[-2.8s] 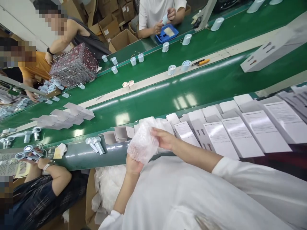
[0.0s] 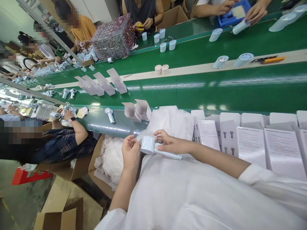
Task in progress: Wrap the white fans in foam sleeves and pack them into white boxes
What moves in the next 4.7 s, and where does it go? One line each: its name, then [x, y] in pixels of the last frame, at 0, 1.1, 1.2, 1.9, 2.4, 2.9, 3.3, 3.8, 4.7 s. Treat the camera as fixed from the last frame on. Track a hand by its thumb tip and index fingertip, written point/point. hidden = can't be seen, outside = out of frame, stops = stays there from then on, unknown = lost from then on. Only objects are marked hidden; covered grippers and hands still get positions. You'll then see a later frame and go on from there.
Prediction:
white handheld fan: [157, 148] [150, 141] [146, 136] [112, 73] [125, 73] [141, 76] [150, 85] [158, 81] [158, 81]
white handheld fan: [110, 114] [110, 114] [110, 114] [110, 114] [110, 114] [110, 114] [110, 114] [126, 120] [186, 142]
white foam sleeve: [145, 137] [150, 140] [144, 138] [113, 73] [125, 73] [141, 75] [150, 86] [158, 81] [158, 81]
white cardboard box: [118, 82] [118, 82] [118, 82] [126, 83] [131, 83] [142, 82] [149, 85] [157, 82] [157, 82]
left hand: [140, 140]/[134, 137] [138, 146]/[133, 140] [146, 151]/[134, 128] [109, 72]/[106, 74] [120, 75]/[121, 73] [139, 71]/[137, 70] [131, 82]/[132, 86] unknown
right hand: [157, 147]/[150, 134] [154, 134]/[158, 138] [145, 131]/[148, 135] [127, 84]/[124, 74] [130, 84]/[131, 77] [139, 85]/[141, 76] [148, 89]/[151, 78] [149, 88]/[151, 89] [185, 136]/[176, 130]

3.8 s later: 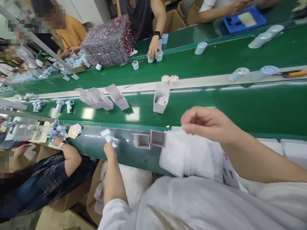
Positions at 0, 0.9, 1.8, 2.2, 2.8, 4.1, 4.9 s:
white handheld fan: [130, 143] [222, 188] [211, 187] [218, 184] [169, 172] [141, 92] [147, 99]
white foam sleeve: hidden [176, 154] [202, 169] [223, 179] [189, 186] [142, 90] [147, 100]
white cardboard box: [118, 97] [118, 97] [118, 97] [118, 97] [118, 97] [143, 101] [147, 99]
right hand: [181, 127]/[181, 125] [255, 216]/[217, 181] [230, 189]/[222, 176] [254, 196]/[265, 205] outside [140, 103]/[142, 92] [147, 109]/[149, 90]

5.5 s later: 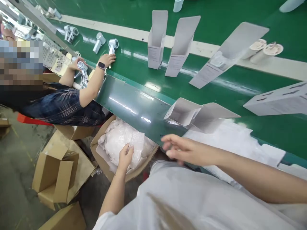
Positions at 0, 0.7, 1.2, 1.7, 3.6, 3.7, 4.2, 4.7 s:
white foam sleeve: [137, 147] [178, 153] [189, 165] [178, 168] hidden hidden hidden hidden
white foam sleeve: hidden hidden hidden hidden hidden hidden [126, 151] [186, 160]
left hand: [135, 148]/[134, 145] [159, 157]/[148, 146] [161, 156]/[153, 147] [162, 172]/[165, 163] [140, 136]/[138, 134] [139, 135]/[138, 135] [125, 142]/[122, 142] [164, 173]/[157, 160]
right hand: [172, 156]/[165, 146] [204, 170]/[194, 146] [219, 174]/[215, 176] [210, 168]/[204, 144] [202, 130]/[231, 118] [195, 132]/[218, 119] [182, 159]/[176, 146] [207, 161]/[203, 150]

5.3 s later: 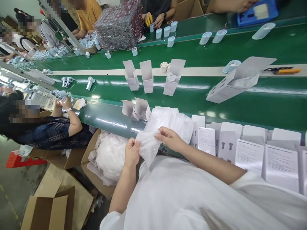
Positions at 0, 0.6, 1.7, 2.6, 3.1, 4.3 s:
white foam sleeve: [148, 144] [152, 149] [158, 124] hidden hidden hidden
white foam sleeve: hidden hidden [112, 147] [148, 141] [152, 132] hidden
white cardboard box: [147, 77] [147, 77] [147, 77] [147, 77] [147, 77] [170, 80]
left hand: [140, 141]/[138, 144] [158, 146]/[149, 135] [112, 142]/[113, 141] [144, 133]/[145, 134] [139, 123]/[140, 125] [121, 136]/[120, 139]
right hand: [154, 135]/[158, 138] [153, 137]/[156, 137] [146, 131]/[147, 128] [147, 138]/[148, 137] [160, 127]/[157, 121] [159, 73]/[166, 69]

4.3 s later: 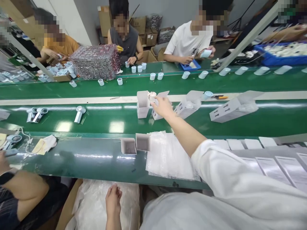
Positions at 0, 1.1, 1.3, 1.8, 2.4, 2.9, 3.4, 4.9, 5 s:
white handheld fan: hidden hidden [80, 153] [99, 150] [152, 187] [254, 199] [253, 199] [232, 102] [199, 97]
white foam sleeve: hidden hidden hidden hidden hidden [168, 156] [195, 161] [239, 107] [206, 103]
white cardboard box: [160, 107] [115, 135] [123, 138] [116, 139] stops
white cardboard box: [142, 105] [107, 135] [117, 132] [119, 116] [119, 116] [119, 116] [119, 116] [119, 116] [121, 117]
left hand: [118, 182]/[116, 187] [115, 195]/[116, 200] [112, 198]/[113, 205] [108, 156]/[104, 157] [152, 203]/[152, 201] [157, 168]/[160, 165] [184, 170]/[185, 167] [207, 110]/[183, 94] [192, 108]/[173, 92]
right hand: [153, 104]/[157, 99] [107, 152]/[107, 144] [111, 150]/[113, 141] [107, 163]/[108, 152] [156, 191]/[142, 181] [227, 194]/[198, 172] [216, 186]/[200, 175] [213, 101]/[223, 105] [183, 97]/[190, 100]

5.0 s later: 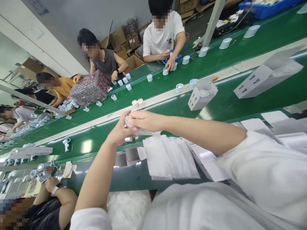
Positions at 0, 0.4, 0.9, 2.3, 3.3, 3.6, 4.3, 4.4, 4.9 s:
white handheld fan: [134, 124] [105, 122] [120, 112] [176, 104] [189, 95] stops
white handheld fan: [101, 165] [101, 165] [101, 165] [101, 165] [100, 174] [141, 193] [178, 201] [179, 202] [181, 208]
white foam sleeve: [139, 128] [107, 122] [122, 112] [176, 104] [190, 95] stops
white cardboard box: [123, 129] [132, 131] [137, 125] [172, 107] [185, 99] stops
left hand: [140, 129]/[133, 114] [99, 119]/[97, 120] [113, 110]/[113, 111] [149, 178]/[157, 171] [103, 177]/[109, 178] [152, 209]/[158, 206] [159, 184]/[162, 182] [157, 184]/[160, 183] [166, 192]/[165, 192]
right hand: [128, 125]/[133, 125] [126, 120]/[130, 115] [133, 125]/[132, 116] [180, 112]/[174, 99] [145, 211]/[145, 206] [142, 196]/[143, 192] [179, 207]/[164, 175] [179, 204]/[162, 180] [186, 209]/[167, 187]

